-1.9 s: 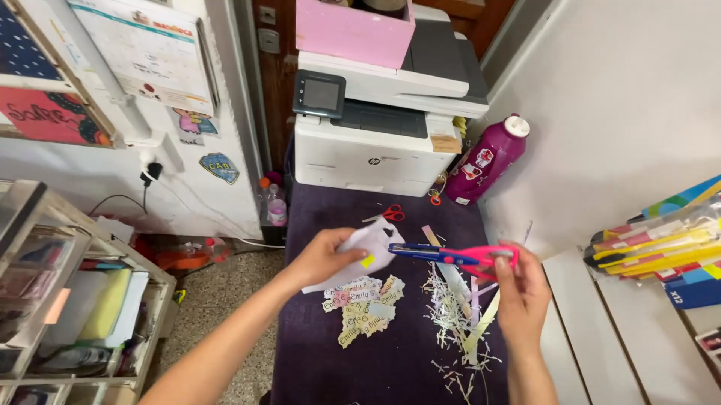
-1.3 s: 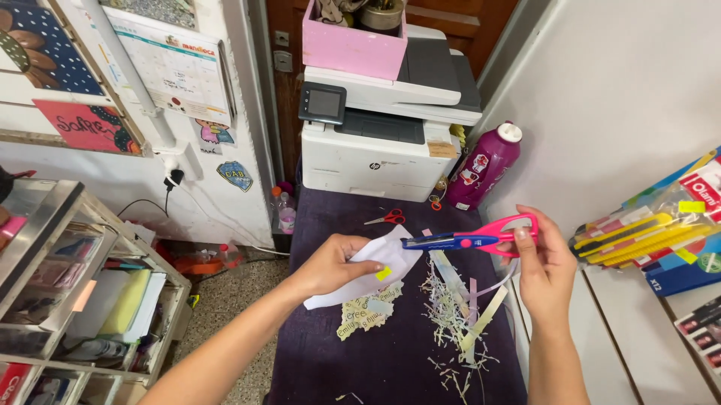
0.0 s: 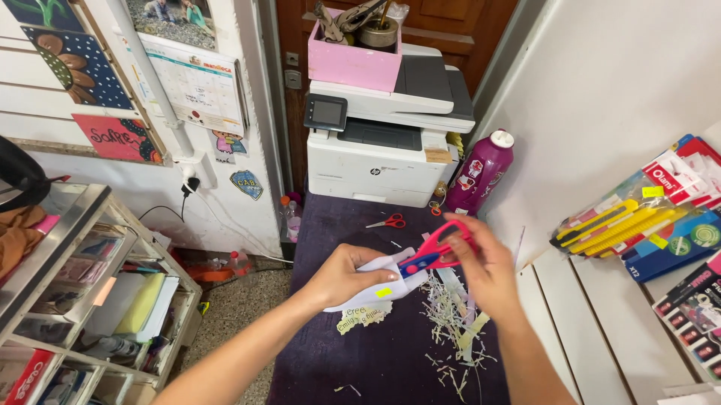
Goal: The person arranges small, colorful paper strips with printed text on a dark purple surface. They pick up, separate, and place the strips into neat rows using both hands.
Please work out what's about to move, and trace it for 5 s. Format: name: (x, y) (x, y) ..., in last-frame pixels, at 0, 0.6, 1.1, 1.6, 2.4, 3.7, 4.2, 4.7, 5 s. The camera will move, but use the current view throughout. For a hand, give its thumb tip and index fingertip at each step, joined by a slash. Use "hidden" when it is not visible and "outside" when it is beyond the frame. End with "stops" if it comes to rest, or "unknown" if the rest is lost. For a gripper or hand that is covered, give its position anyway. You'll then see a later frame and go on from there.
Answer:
pink and blue craft scissors: (428, 258) (388, 246) (441, 225) hidden hidden hidden hidden hidden hidden
lavender scissors sleeve with yellow sticker: (377, 282) (365, 279) (418, 225) (410, 230) stops
stack of pastel name labels: hidden hidden hidden hidden (361, 287) (362, 289) (361, 287) (375, 296) (375, 306)
left hand: (398, 281)/(398, 268) (397, 250)/(393, 240) (357, 297)/(352, 284) (355, 316)/(351, 310) (358, 273)/(367, 271) (359, 285)/(366, 282) (373, 295)/(373, 288) (388, 311)/(388, 298) (383, 305)/(388, 303)
right hand: (453, 237)/(446, 214) (384, 267)/(388, 232) (439, 224)/(444, 224) (362, 288)/(367, 278) (380, 307)/(380, 290) (383, 298)/(387, 289) (389, 292)/(391, 281) (386, 290)/(382, 286) (376, 294)/(371, 292)

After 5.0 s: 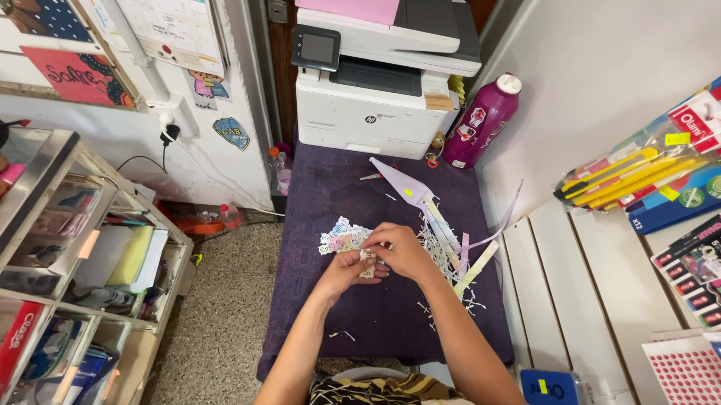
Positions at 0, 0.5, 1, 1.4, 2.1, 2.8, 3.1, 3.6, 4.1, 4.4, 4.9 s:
stack of pastel name labels: (367, 262) (336, 247) (338, 249) (347, 252) (364, 262) (344, 255) (341, 254) (349, 250) (343, 253) (333, 252) (333, 250)
left hand: (376, 261)/(381, 258) (341, 245)/(348, 243) (342, 247)/(350, 243) (348, 242)/(358, 245) (363, 243)/(372, 249) (335, 236)/(350, 246) (332, 235)/(349, 245) (337, 238)/(348, 243) (347, 245)/(355, 247) (343, 248)/(345, 246) (329, 241)/(343, 245)
right hand: (369, 250)/(363, 248) (363, 270)/(370, 259) (374, 265)/(375, 259) (394, 241)/(386, 234) (367, 246)/(361, 229) (364, 268)/(372, 259) (369, 266)/(373, 255) (357, 256)/(359, 250) (354, 264)/(357, 259) (367, 265)/(366, 255) (359, 274)/(364, 263)

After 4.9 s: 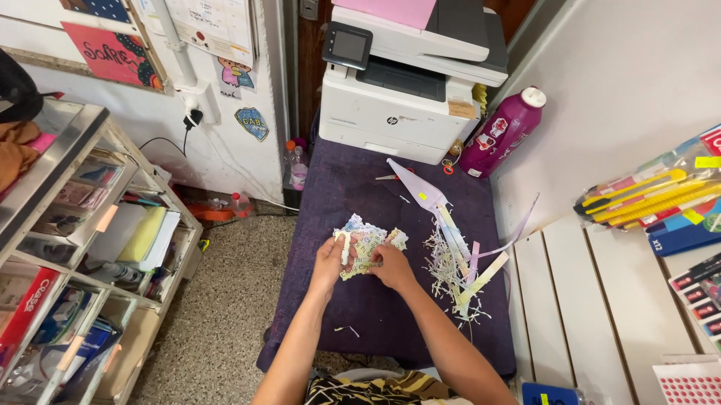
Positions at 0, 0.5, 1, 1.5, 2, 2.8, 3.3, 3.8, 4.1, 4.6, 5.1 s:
stack of pastel name labels: (344, 245) (344, 241) (341, 242) (341, 242) (345, 242) (371, 242) (345, 240) (346, 242) (350, 243) (365, 246) (348, 243)
left hand: (341, 235)/(354, 241) (342, 234)/(354, 232) (337, 234)/(350, 233) (337, 235)/(350, 235) (343, 236)/(354, 233) (364, 234)/(373, 233) (343, 233)/(355, 232) (345, 235)/(357, 234) (345, 232)/(359, 233) (353, 235)/(363, 234) (352, 238)/(359, 233)
right hand: (367, 271)/(372, 261) (375, 246)/(372, 242) (376, 263)/(379, 255) (368, 268)/(367, 260) (379, 250)/(380, 243) (377, 246)/(382, 238) (389, 252)/(391, 246) (379, 259)/(384, 252) (399, 245)/(402, 237) (364, 250)/(369, 249) (385, 246)/(383, 232)

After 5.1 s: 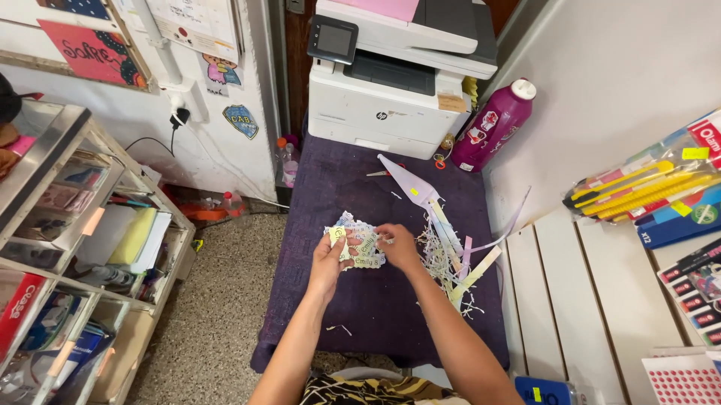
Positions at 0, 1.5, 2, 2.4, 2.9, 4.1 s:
right hand: (377, 244)/(375, 230) (367, 243)/(369, 237) (369, 269)/(368, 258) (367, 268)/(369, 257) (372, 255)/(373, 250) (407, 228)/(409, 223)

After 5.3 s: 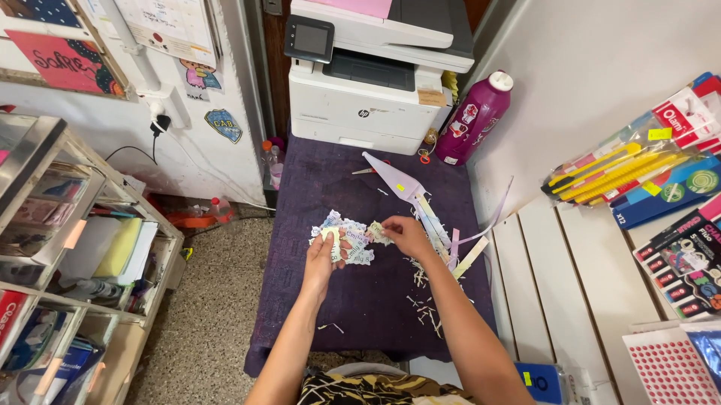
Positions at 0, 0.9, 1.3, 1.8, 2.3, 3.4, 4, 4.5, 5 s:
stack of pastel name labels: (332, 243) (347, 247) (350, 249) (349, 245) (341, 243) (337, 239) (340, 238) (327, 232) (323, 233)
left hand: (329, 233)/(342, 234) (341, 235)/(355, 240) (357, 246)/(362, 241) (356, 244)/(359, 237) (345, 239)/(354, 240) (332, 230)/(348, 227) (318, 226)/(348, 218) (319, 228)/(332, 219) (321, 227)/(334, 221)
right hand: (382, 233)/(381, 226) (353, 238)/(356, 233) (356, 236)/(350, 231) (351, 267)/(345, 229) (366, 228)/(373, 200) (373, 226)/(372, 222) (349, 237)/(350, 230) (340, 233)/(337, 220) (330, 241)/(328, 227)

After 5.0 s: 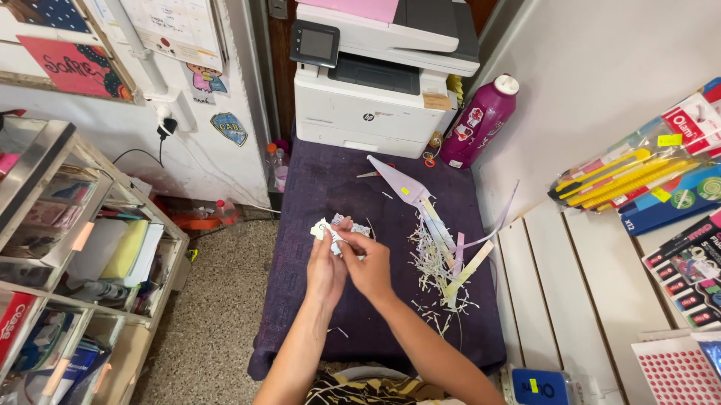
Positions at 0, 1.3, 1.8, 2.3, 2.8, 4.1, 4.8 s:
stack of pastel name labels: (328, 235) (319, 196) stops
pink name label: hidden hidden hidden (336, 239) (367, 237) (345, 241) (352, 234)
left hand: (326, 229)/(338, 223) (296, 266)/(303, 260) (315, 261)/(322, 256) (328, 256)/(334, 251) (356, 252)/(351, 241) (349, 238)/(346, 235) (353, 239)/(351, 234)
right hand: (335, 243)/(332, 229) (323, 198)/(325, 200) (345, 218)/(345, 216) (341, 245)/(348, 239) (368, 229)/(369, 223) (372, 252)/(373, 247) (369, 242)/(366, 238)

